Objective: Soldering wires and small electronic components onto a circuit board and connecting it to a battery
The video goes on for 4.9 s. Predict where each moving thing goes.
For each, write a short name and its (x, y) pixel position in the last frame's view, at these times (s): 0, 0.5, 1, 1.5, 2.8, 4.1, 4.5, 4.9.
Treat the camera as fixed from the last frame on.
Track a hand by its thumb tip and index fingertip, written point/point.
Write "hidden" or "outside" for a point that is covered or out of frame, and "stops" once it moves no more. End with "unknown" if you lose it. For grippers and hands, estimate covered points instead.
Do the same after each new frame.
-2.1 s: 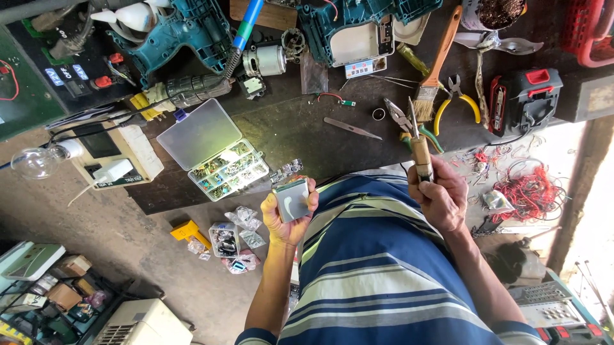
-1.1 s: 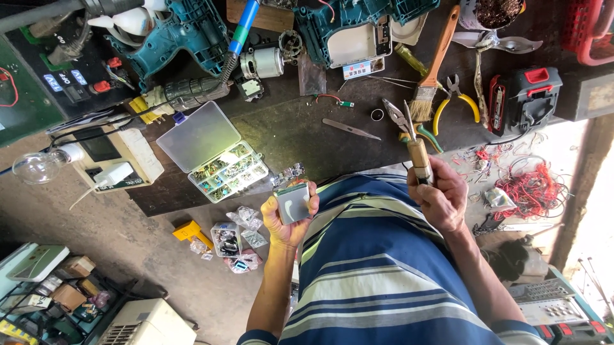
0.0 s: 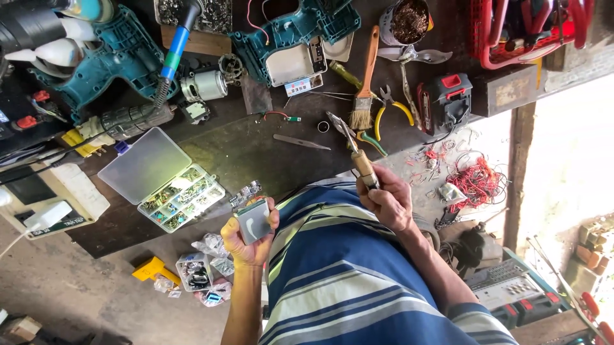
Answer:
flat silver battery with attached circuit board: (252, 218) (252, 215) (253, 215) (253, 215) (253, 216) (249, 175) stops
wooden-handled cordless soldering iron: (363, 165) (360, 166) (360, 163) (360, 166) (359, 168) (355, 157) (323, 181) (317, 183)
left hand: (231, 223)/(262, 199) (231, 221)/(260, 197) (232, 220)/(258, 197) (232, 220)/(260, 196) (232, 220)/(260, 197) (251, 182)/(234, 174) (310, 200)/(311, 185) (325, 192)/(324, 176)
right hand: (371, 194)/(360, 168) (368, 195)/(360, 168) (369, 191)/(360, 167) (364, 197)/(359, 168) (368, 199)/(358, 170) (361, 187)/(356, 159) (339, 206)/(334, 178) (330, 203)/(321, 184)

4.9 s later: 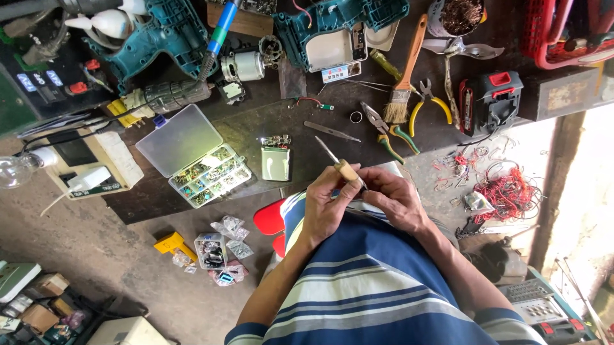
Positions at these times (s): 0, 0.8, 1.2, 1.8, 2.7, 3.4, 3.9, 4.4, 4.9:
wooden-handled cordless soldering iron: (348, 172) (348, 174) (346, 173) (344, 173) (339, 170) (337, 170) (335, 174) (339, 173) (343, 182)
left hand: (356, 182)/(357, 166) (357, 185)/(357, 171) (355, 183)/(356, 170) (353, 183)/(354, 167) (353, 193)/(357, 169) (351, 195)/(353, 173) (354, 199)/(355, 174) (353, 200)/(357, 174) (347, 190)/(352, 172)
right hand: (360, 194)/(352, 174) (361, 201)/(352, 179) (358, 201)/(348, 177) (354, 199)/(347, 176) (353, 196)/(350, 169) (353, 195)/(351, 175) (354, 200)/(349, 177) (357, 199)/(353, 177) (353, 208)/(352, 176)

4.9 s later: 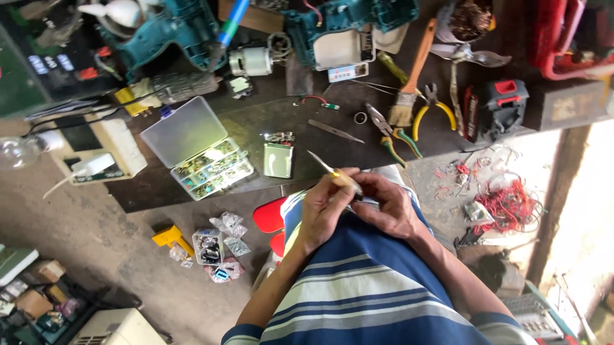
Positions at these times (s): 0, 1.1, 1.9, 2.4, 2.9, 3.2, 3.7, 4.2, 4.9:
flat silver battery with attached circuit board: (278, 157) (277, 154) (282, 157) (285, 158) (290, 154) (287, 156) (289, 180) (289, 188) (288, 156)
wooden-handled cordless soldering iron: (343, 180) (376, 163) (367, 165) (362, 159) (362, 156) (366, 156) stops
left hand: (347, 189)/(353, 171) (275, 169)/(275, 161) (286, 157)/(276, 140) (298, 167)/(276, 144) (302, 155)/(281, 137) (307, 161)/(273, 136) (288, 185)/(280, 163) (278, 192)/(284, 174) (298, 163)/(285, 161)
right hand: (352, 208)/(353, 175) (370, 178)/(372, 168) (362, 181)/(360, 165) (359, 173)/(358, 163) (357, 169)/(357, 159) (363, 169)/(362, 158) (369, 169)/(368, 159) stops

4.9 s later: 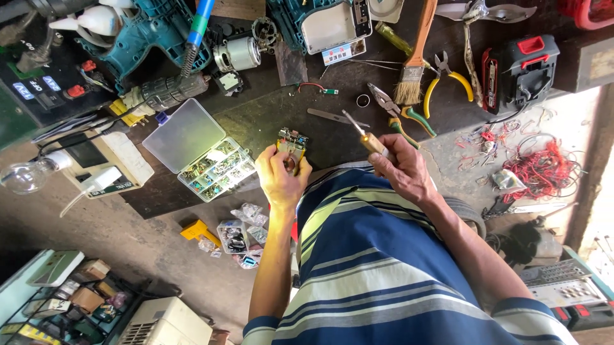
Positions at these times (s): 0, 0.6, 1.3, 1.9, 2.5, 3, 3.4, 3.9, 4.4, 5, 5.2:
flat silver battery with attached circuit board: (290, 150) (289, 145) (290, 148) (292, 146) (285, 153) (287, 167) (290, 172) (312, 167) stops
wooden-handled cordless soldering iron: (373, 145) (363, 148) (367, 150) (373, 147) (367, 154) (371, 164) (371, 174) (363, 169) (346, 172) (344, 172) (360, 178)
left hand: (301, 156)/(287, 156) (306, 150)/(296, 149) (289, 163)/(281, 153) (297, 162)/(285, 144) (281, 172)/(278, 151) (278, 172)/(280, 160) (294, 176)/(291, 163) (317, 180)/(307, 163) (317, 171)/(309, 151) (323, 172)/(308, 151) (321, 178)/(305, 157)
right hand: (373, 155)/(374, 148) (365, 156)/(369, 145) (370, 161)/(368, 149) (379, 168)/(359, 158) (353, 166)/(362, 162) (363, 175)/(366, 168) (364, 186)/(364, 182) (354, 179)/(357, 174) (336, 181)/(343, 179) (332, 182)/(341, 178) (356, 199)/(358, 186)

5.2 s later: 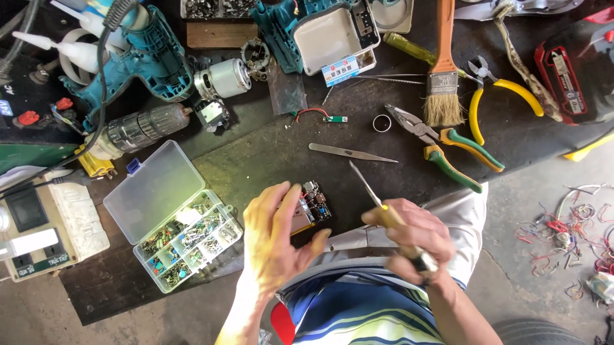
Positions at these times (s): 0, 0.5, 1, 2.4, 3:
flat silver battery with attached circuit board: (303, 210) (290, 210) stops
wooden-handled cordless soldering iron: (391, 219) (403, 246) (393, 243) (389, 238) (386, 236)
left hand: (326, 229)/(296, 190) (319, 223)/(314, 222) (316, 220)/(318, 221) stops
right hand: (389, 260)/(389, 234) (413, 262)/(398, 252) (388, 251)/(387, 244) (382, 244)/(383, 239) (378, 241)/(377, 235)

